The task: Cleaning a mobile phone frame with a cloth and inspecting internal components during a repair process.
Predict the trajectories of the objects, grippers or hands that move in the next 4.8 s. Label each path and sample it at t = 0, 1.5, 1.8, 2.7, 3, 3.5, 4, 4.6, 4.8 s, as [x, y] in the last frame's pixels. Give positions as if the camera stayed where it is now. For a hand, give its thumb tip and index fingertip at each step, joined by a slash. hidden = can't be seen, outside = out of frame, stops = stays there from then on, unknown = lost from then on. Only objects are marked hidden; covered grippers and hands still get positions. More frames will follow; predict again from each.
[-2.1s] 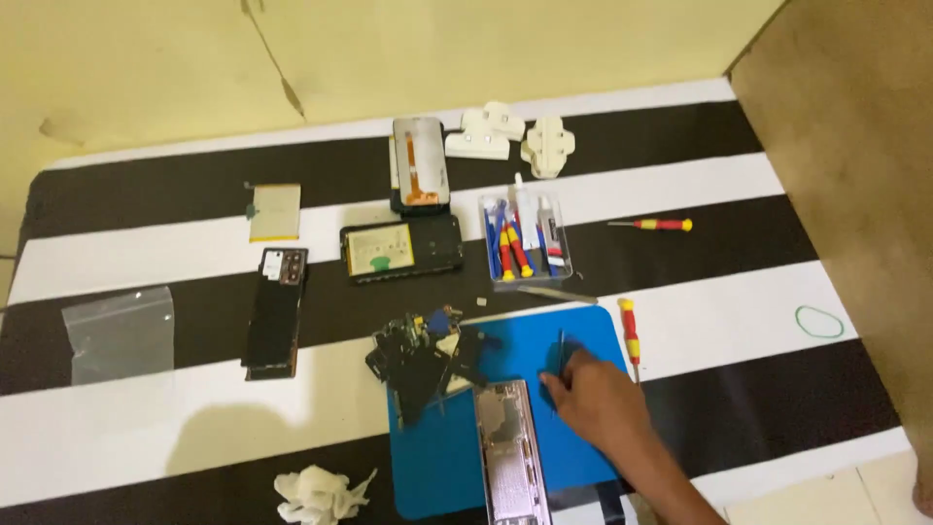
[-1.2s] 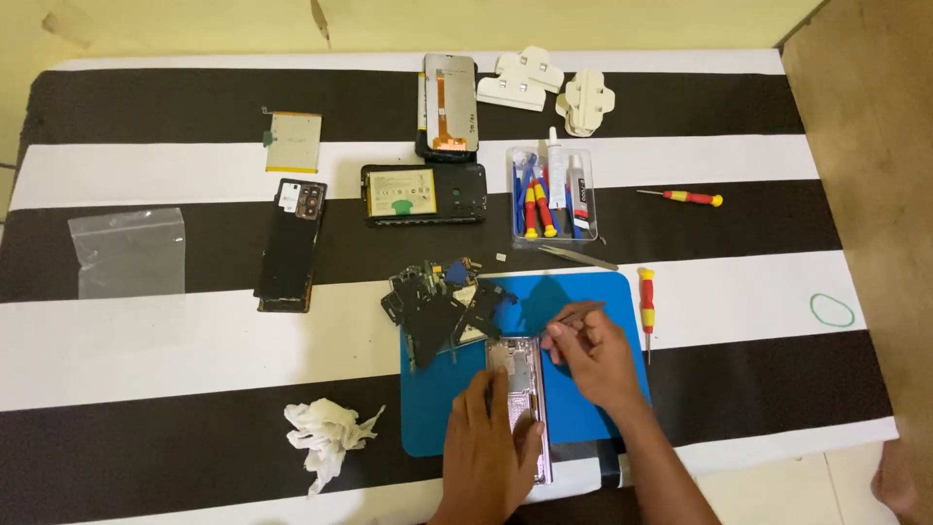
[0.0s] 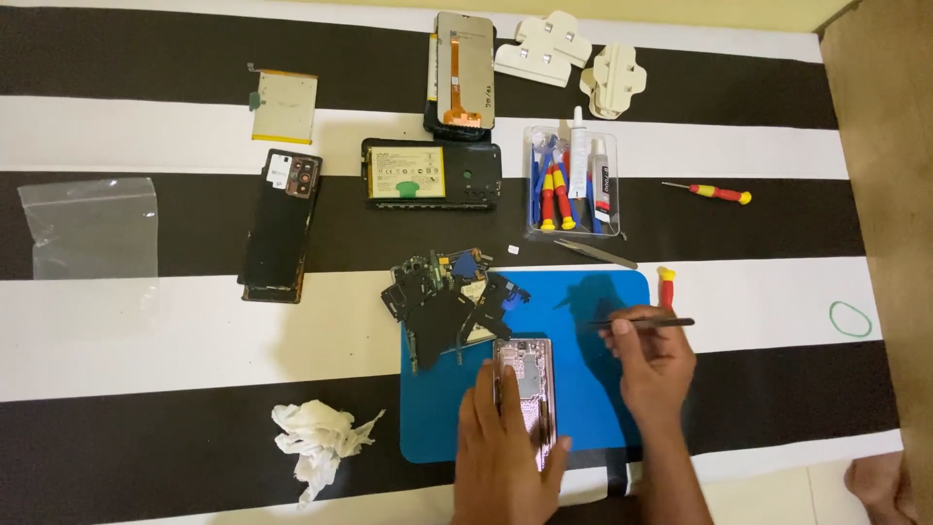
rose-gold phone frame: [528, 408] [598, 435] [605, 439] [537, 378] [529, 402] [533, 377] [526, 404] stops
crumpled white cloth: [321, 440] [321, 440] [321, 440] [321, 440] [303, 452] [533, 447] [538, 383] [542, 331] [540, 331]
metal tweezers: [641, 322] [617, 281] stops
left hand: [567, 431]/[518, 370] [590, 425]/[582, 369] [595, 432]/[583, 380] [504, 343]/[555, 342] [493, 344]/[562, 333] [484, 344]/[571, 343] [495, 356]/[540, 334] [498, 357]/[537, 325] [498, 360]/[535, 325]
right hand: [614, 324]/[613, 320] [626, 419]/[615, 383] [630, 431]/[629, 384] [493, 407]/[491, 387] [345, 438]/[353, 436] [584, 463]/[593, 463] [549, 340]/[548, 332] stops

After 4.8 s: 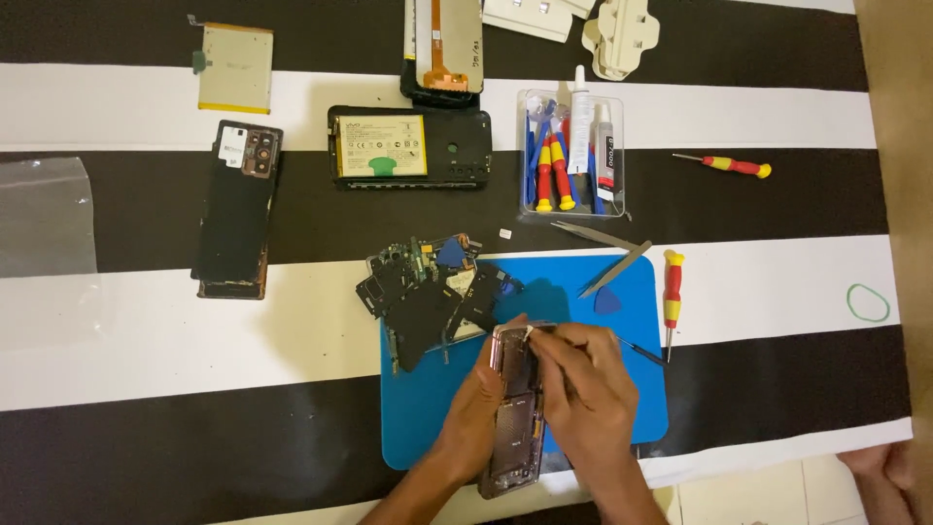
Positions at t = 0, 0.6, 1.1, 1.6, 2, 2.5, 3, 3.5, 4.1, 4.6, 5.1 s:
crumpled white cloth: [531, 334] [530, 346] [534, 341] [576, 378] [574, 407] [544, 353] [537, 376] [557, 414] [566, 420] [577, 397] [555, 400]
left hand: [483, 369]/[526, 321] [508, 383]/[520, 320] [491, 372]/[513, 314] [479, 345]/[526, 319] [463, 360]/[525, 308] [483, 373]/[509, 309] [482, 368]/[499, 306] [480, 361]/[497, 303] [481, 363]/[489, 303] [481, 365]/[491, 300] [477, 373]/[497, 304]
right hand: [539, 349]/[537, 331] [550, 345]/[538, 341] [548, 350]/[536, 338] [609, 347]/[601, 337] [578, 375]/[579, 363] [552, 380]/[550, 350] [543, 406]/[541, 370] [554, 374]/[539, 344] [545, 353]/[541, 339] [582, 364]/[571, 342] [570, 367]/[568, 352]

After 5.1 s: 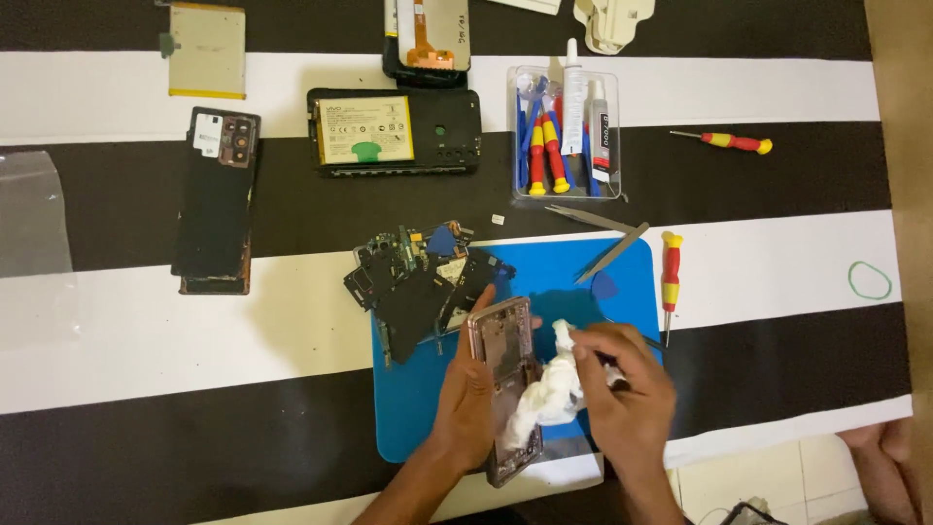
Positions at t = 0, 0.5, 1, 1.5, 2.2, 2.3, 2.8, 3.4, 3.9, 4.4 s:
crumpled white cloth: [550, 391] [525, 421] [524, 414] [585, 407] [537, 377] [543, 375] [565, 431] [545, 389] [575, 374] [527, 354]
left hand: [469, 365]/[490, 292] [483, 363]/[492, 295] [484, 360]/[488, 293] [471, 357]/[487, 290] [474, 358]/[486, 289] [471, 357]/[486, 291] [475, 356]/[492, 292] [466, 357]/[489, 290] [478, 360]/[499, 294] [479, 338]/[525, 316]
right hand: [566, 355]/[563, 340] [538, 403]/[535, 365] [541, 389]/[536, 355] [556, 388]/[569, 341] [546, 395]/[539, 357] [549, 410]/[539, 366] [579, 403]/[567, 398] [551, 424]/[543, 399] [578, 347]/[577, 339] [535, 358]/[534, 351]

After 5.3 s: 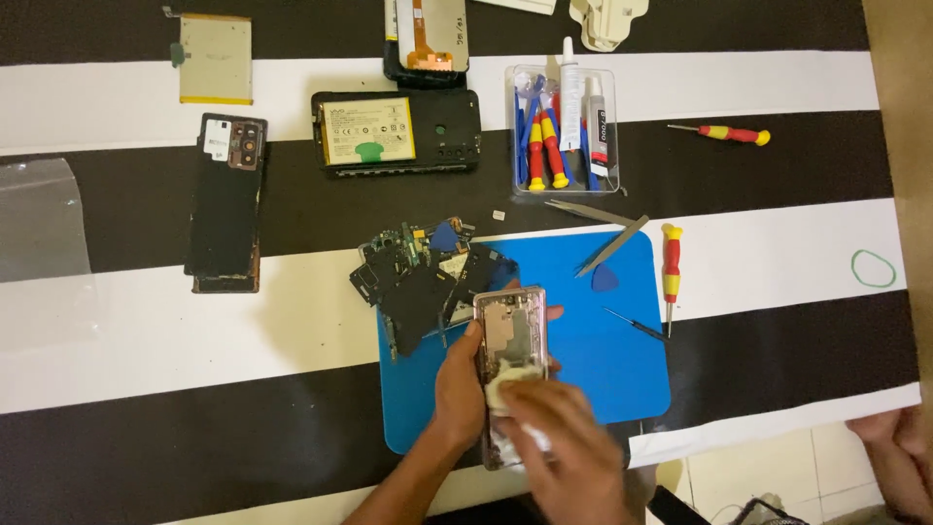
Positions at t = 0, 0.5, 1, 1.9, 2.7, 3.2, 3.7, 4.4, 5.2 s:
rose-gold phone frame: [512, 373] [507, 374] [507, 375] [504, 373] [493, 359] [493, 353] [488, 351] [473, 333] [522, 386]
crumpled white cloth: [515, 404] [512, 411] [537, 405] [552, 407] [613, 386] [572, 431] [563, 425] [580, 404] hidden
left hand: [477, 317]/[520, 286] [469, 313]/[524, 287] [469, 319]/[532, 304] [461, 319]/[526, 302] [439, 324]/[471, 270] [387, 406]/[473, 246] [400, 420]/[452, 253] [401, 381]/[450, 251] [477, 358]/[462, 265]
right hand: [506, 427]/[505, 399] [506, 431]/[513, 403] [527, 425]/[527, 405] [550, 436]/[547, 430] [611, 389]/[604, 387] [560, 438]/[573, 417] [531, 427]/[547, 427] [568, 401]/[574, 399] [626, 331]/[603, 280]

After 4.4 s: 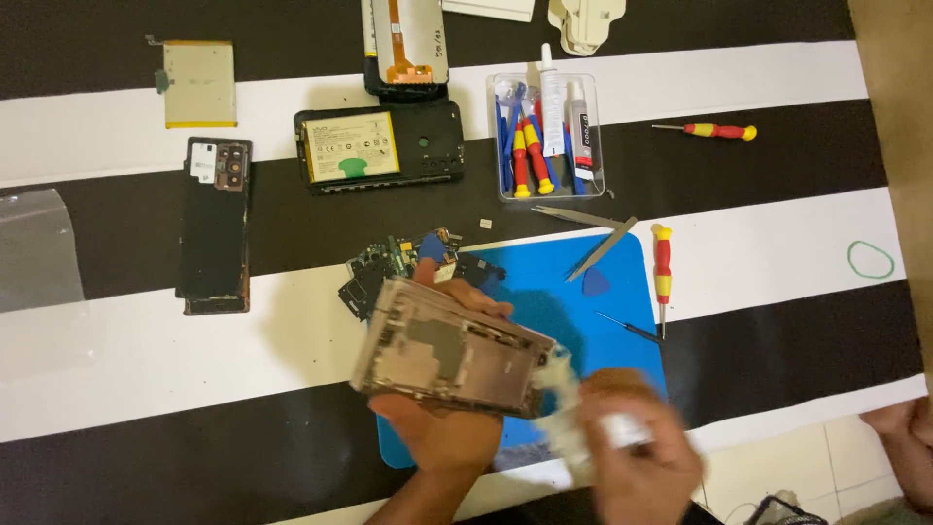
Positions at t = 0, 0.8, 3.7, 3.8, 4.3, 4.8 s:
rose-gold phone frame: [456, 350] [513, 399] [481, 373] stops
crumpled white cloth: [573, 416] hidden [639, 351] stops
metal tweezers: [602, 248] [602, 248] [602, 248] [602, 248] [591, 265] [561, 307]
left hand: [382, 401]/[433, 267] [465, 373]/[450, 280] [508, 369]/[503, 318] [506, 371]/[504, 323] [496, 353]/[503, 317] [492, 351]/[495, 318]
right hand: [560, 413]/[565, 412] [615, 341]/[591, 290] unknown

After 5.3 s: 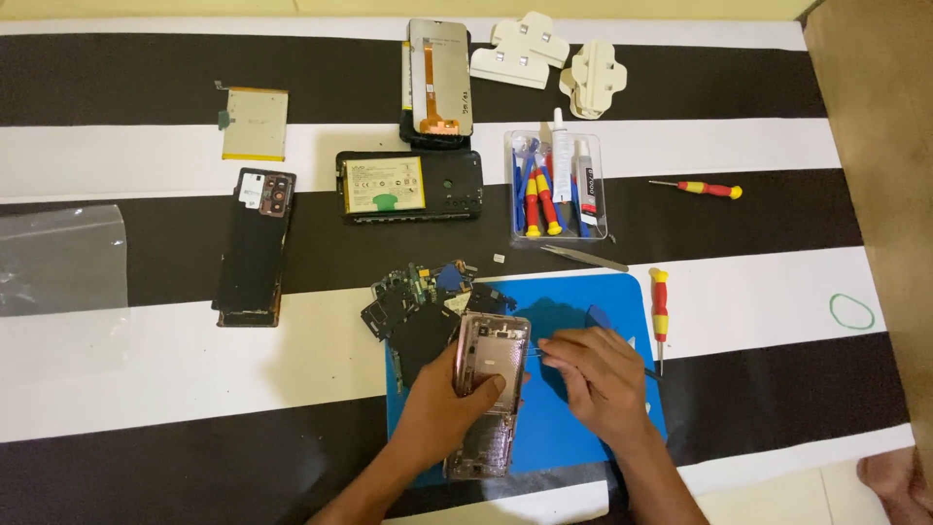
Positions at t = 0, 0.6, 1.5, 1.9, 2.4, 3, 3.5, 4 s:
metal tweezers: [545, 350] [542, 349] [536, 358] [534, 349] [532, 359] [534, 356] [533, 371] [532, 372]
right hand: [550, 357]/[542, 348] [544, 360]/[539, 344] [563, 350]/[548, 361] [578, 362]/[543, 349] [573, 366]/[543, 363] [570, 372]/[542, 365] [572, 373]/[543, 378] [573, 378]/[548, 379]

